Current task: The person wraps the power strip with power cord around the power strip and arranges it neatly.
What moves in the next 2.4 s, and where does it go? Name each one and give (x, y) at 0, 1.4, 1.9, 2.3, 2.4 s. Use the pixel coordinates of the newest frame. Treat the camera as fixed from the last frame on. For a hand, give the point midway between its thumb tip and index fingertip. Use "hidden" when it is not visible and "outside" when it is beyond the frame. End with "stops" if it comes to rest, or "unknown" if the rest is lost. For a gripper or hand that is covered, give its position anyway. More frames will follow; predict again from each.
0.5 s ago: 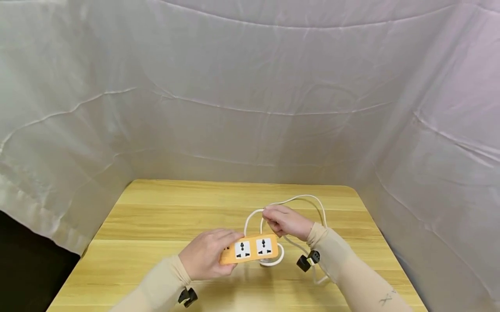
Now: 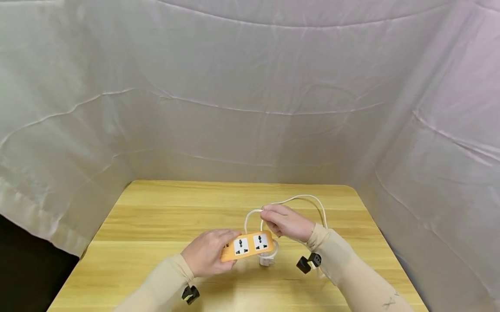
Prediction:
orange power strip with white cord: (246, 246) (242, 228) (240, 226) stops
left hand: (241, 247) (238, 232) (235, 230) stops
right hand: (267, 219) (257, 242) (253, 254) (253, 260) (254, 260)

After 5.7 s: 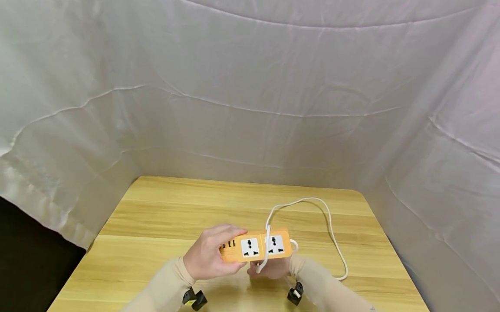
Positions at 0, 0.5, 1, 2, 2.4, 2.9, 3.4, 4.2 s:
orange power strip with white cord: (255, 246) (249, 247) (249, 248) (253, 262) (252, 262) (251, 263) (251, 262) (247, 253)
left hand: (247, 246) (243, 248) (242, 249) (244, 262) (243, 262) (242, 262) (242, 262) (239, 256)
right hand: (254, 272) (275, 253) unknown

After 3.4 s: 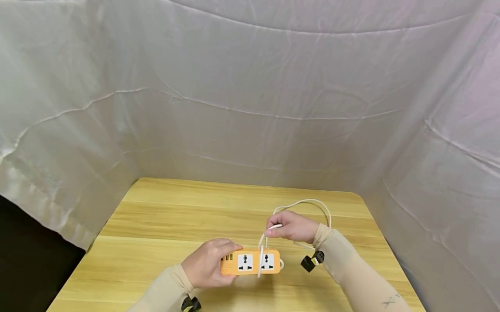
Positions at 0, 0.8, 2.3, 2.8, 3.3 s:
orange power strip with white cord: (250, 263) (246, 254) (244, 232) (242, 228) (240, 227)
left hand: (241, 263) (238, 257) (234, 237) (233, 232) (233, 232)
right hand: (269, 237) (263, 239) (259, 244) (253, 248) (252, 255)

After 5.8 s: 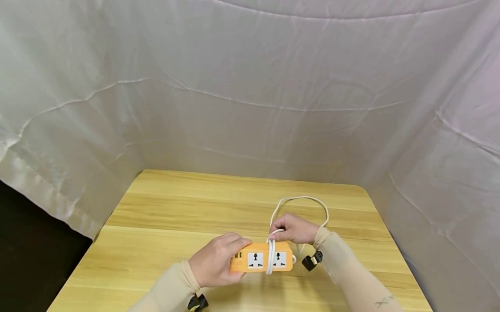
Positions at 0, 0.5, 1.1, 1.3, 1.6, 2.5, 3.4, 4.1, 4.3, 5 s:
orange power strip with white cord: (260, 257) (261, 260) (260, 260) (260, 260) (260, 259) (257, 253) (251, 232) (248, 224) (247, 221) (247, 220)
left hand: (250, 257) (251, 260) (250, 259) (250, 260) (250, 260) (247, 254) (240, 236) (236, 227) stops
right hand: (272, 240) (273, 240) (272, 237) (273, 237) (273, 236) (270, 234) (263, 225) (260, 233) (260, 233) (257, 239)

